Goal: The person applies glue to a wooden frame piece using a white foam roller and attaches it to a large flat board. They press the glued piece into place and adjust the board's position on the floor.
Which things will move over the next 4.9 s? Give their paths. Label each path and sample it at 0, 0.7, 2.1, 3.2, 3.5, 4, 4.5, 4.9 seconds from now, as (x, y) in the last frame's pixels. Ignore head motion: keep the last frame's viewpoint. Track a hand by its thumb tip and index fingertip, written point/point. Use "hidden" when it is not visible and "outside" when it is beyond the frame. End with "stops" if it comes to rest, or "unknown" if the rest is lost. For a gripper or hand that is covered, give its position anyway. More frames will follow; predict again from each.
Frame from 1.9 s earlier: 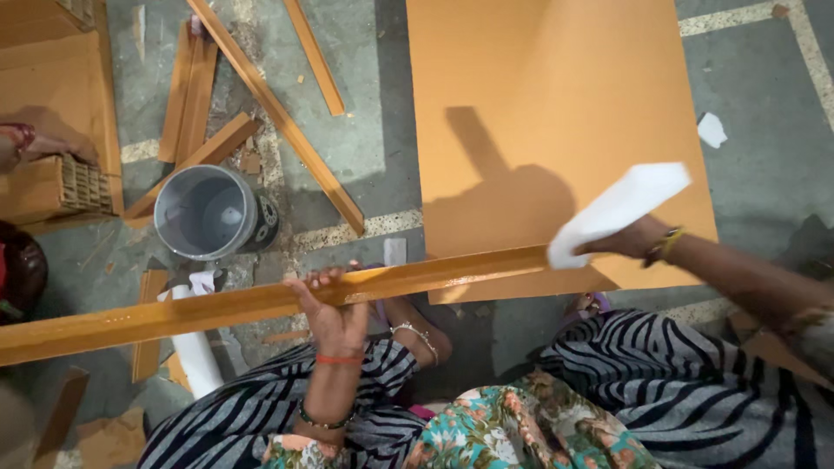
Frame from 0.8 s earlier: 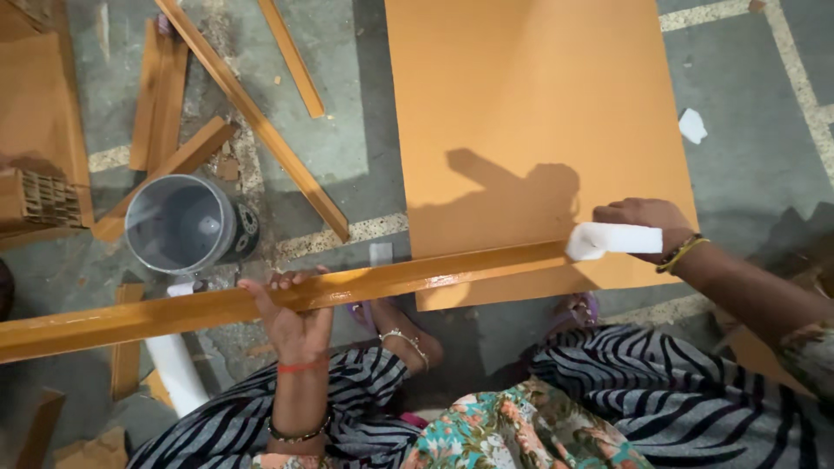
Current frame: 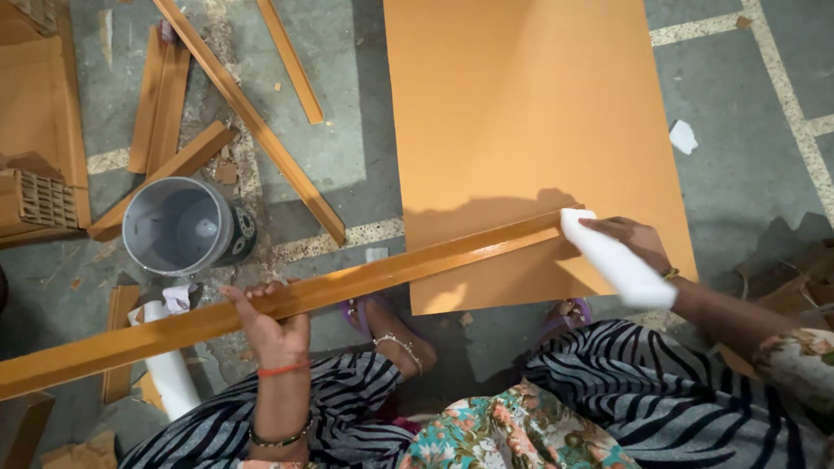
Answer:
long brown angled frame strip: (287, 300) (285, 301) (289, 307) (302, 315) (301, 310) (277, 311) (203, 305) (230, 285)
white foam glue applicator: (618, 262) (515, 269) (620, 257) (660, 199) (590, 237) (582, 195) (346, 243) (330, 245)
left hand: (219, 293)/(248, 295) (217, 288)/(249, 297) (193, 308)/(234, 315) (172, 334)/(223, 329) (163, 327)/(218, 329) (160, 337)/(214, 327) (19, 439)/(82, 406) (32, 441)/(97, 410)
right hand: (580, 257)/(579, 237) (495, 254)/(490, 243) (595, 234)/(575, 218) (596, 227)/(590, 213) (579, 234)/(569, 211) (594, 210)/(605, 190) (400, 249)/(396, 237) (388, 262)/(380, 252)

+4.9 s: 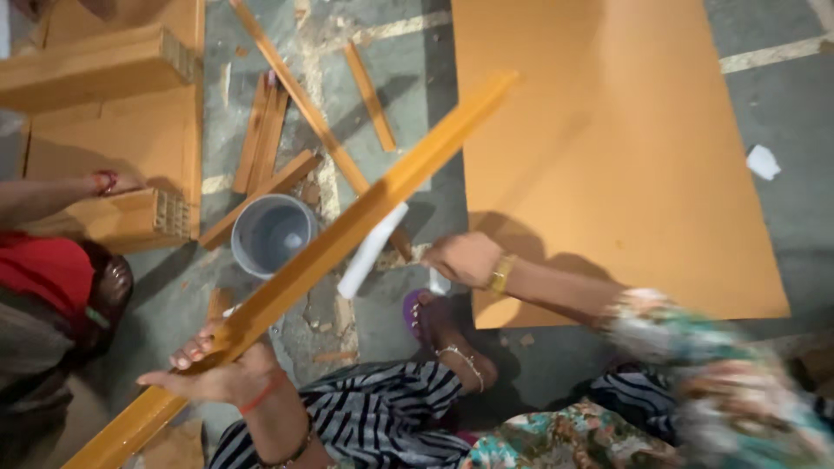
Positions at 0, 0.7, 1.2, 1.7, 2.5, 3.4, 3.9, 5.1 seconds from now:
long brown angled frame strip: (300, 276) (558, 257) (686, 257) (685, 250) (705, 258) (672, 266) (675, 282) (665, 293)
left hand: (139, 387)/(189, 368) (415, 262)/(407, 236) (540, 321)/(520, 282) (520, 313)/(507, 261) (537, 305)/(537, 290) (523, 309)/(514, 294) (509, 298)/(497, 277) (527, 324)/(522, 317)
right hand: (436, 267)/(430, 259) (660, 259)/(647, 242) (565, 309)/(545, 269) (557, 307)/(536, 264) (559, 306)/(559, 285) (534, 312)/(534, 288) (556, 311)/(538, 270) (547, 320)/(547, 306)

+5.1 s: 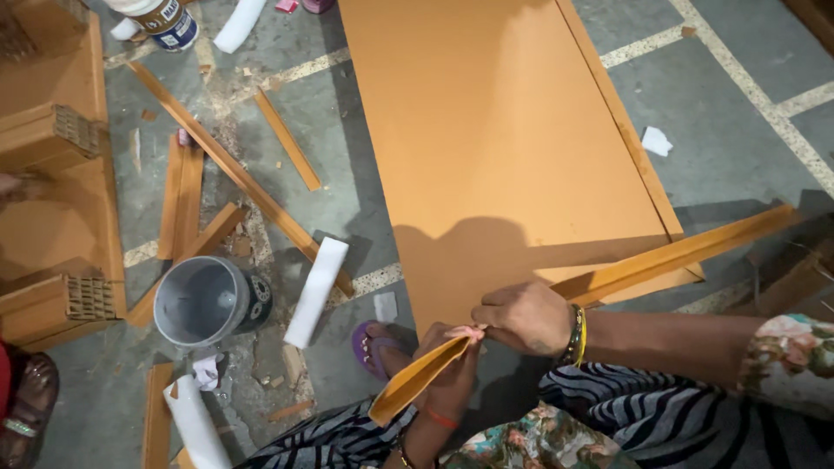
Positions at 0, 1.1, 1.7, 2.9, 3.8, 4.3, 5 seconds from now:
long brown angled frame strip: (593, 285) (583, 289) (500, 308) (472, 321) (413, 344) (437, 350) (355, 383)
left hand: (477, 338)/(472, 332) (478, 325)/(473, 316) (479, 323)/(471, 305) (481, 333)/(473, 314) (474, 336)/(460, 306) (461, 341)/(454, 324) (460, 331)/(444, 318)
right hand: (486, 337)/(482, 323) (495, 326)/(486, 308) (501, 324)/(479, 297) (493, 329)/(476, 303) (488, 341)/(468, 305) (481, 337)/(471, 313) (484, 331)/(460, 298)

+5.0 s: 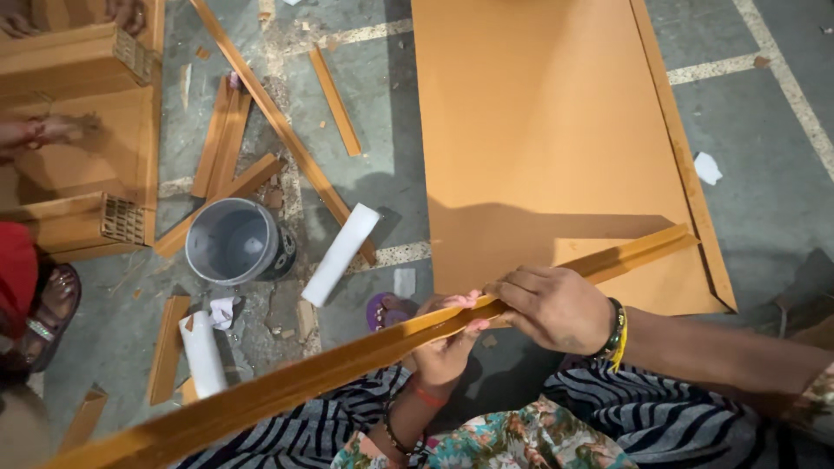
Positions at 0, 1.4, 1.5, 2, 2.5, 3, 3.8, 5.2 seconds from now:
long brown angled frame strip: (371, 352) (401, 369) (389, 365) (276, 253) (423, 158) (455, 144) (386, 148) (611, 217)
left hand: (479, 319)/(466, 303) (497, 326)/(488, 314) (493, 321)/(484, 310) (432, 287)/(415, 254) (492, 263)/(485, 245) (489, 210)/(483, 192) (459, 278)/(454, 258) (340, 261)/(343, 243)
right hand: (507, 322)/(489, 286) (504, 328)/(505, 309) (498, 326)/(500, 306) (536, 316)/(516, 276) (486, 283)/(485, 274) (486, 270)/(476, 247) (461, 306)/(471, 293) (807, 242)/outside

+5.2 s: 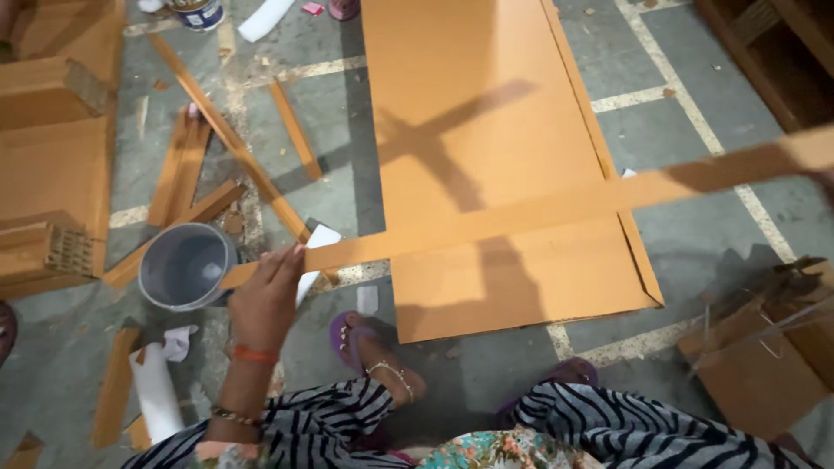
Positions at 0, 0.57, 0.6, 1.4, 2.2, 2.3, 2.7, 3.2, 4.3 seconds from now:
long brown angled frame strip: (541, 212) (370, 159) (370, 147) (397, 182) (375, 149) (380, 150) (386, 141) (384, 167) (376, 166)
large flat brown board: (493, 154) (493, 154) (493, 154) (493, 154) (493, 154) (493, 154) (493, 154) (493, 154) (510, 141)
left hand: (298, 262)/(300, 243) (317, 150)/(308, 135) (343, 158)/(337, 144) (441, 276)/(422, 262) (397, 247)/(382, 234) (400, 246)/(384, 234) (410, 249)/(393, 236) (405, 248)/(390, 238) (388, 267)/(373, 258)
right hand: (701, 233)/(768, 201) (648, 333)/(660, 304) (616, 325)/(633, 295) (425, 336)/(427, 329) (468, 284)/(468, 283) (468, 283)/(467, 282) (470, 275)/(470, 274) (462, 281)/(464, 283) (634, 258)/(614, 260)

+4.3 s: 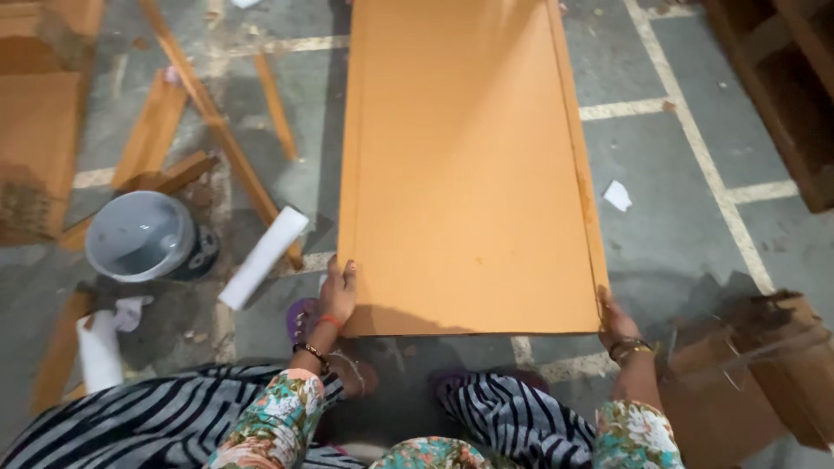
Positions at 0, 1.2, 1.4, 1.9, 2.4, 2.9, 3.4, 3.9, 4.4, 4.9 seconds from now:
long brown angled frame strip: (351, 163) (328, 179) (346, 185) (334, 176) (326, 178) (324, 177) (346, 179) (334, 155) (343, 132) (331, 159)
large flat brown board: (465, 156) (454, 174) (462, 178) (437, 174) (431, 170) (430, 166) (458, 177) (456, 152) (460, 121) (445, 160)
left hand: (354, 267)/(340, 257) (285, 290)/(314, 275) (300, 288)/(324, 276) (302, 279)/(313, 273) (294, 278)/(310, 269) (258, 280)/(293, 259) (325, 265)/(332, 262) (321, 249)/(308, 255) (323, 251)/(311, 252) (298, 253)/(326, 256)
right hand: (601, 281)/(582, 280) (633, 291)/(582, 286) (633, 299)/(588, 302) (590, 275)/(566, 271) (587, 282)/(563, 276) (614, 283)/(569, 279) (606, 287)/(575, 287) (573, 277)/(566, 280) (569, 283)/(570, 284) (566, 275)/(569, 286)

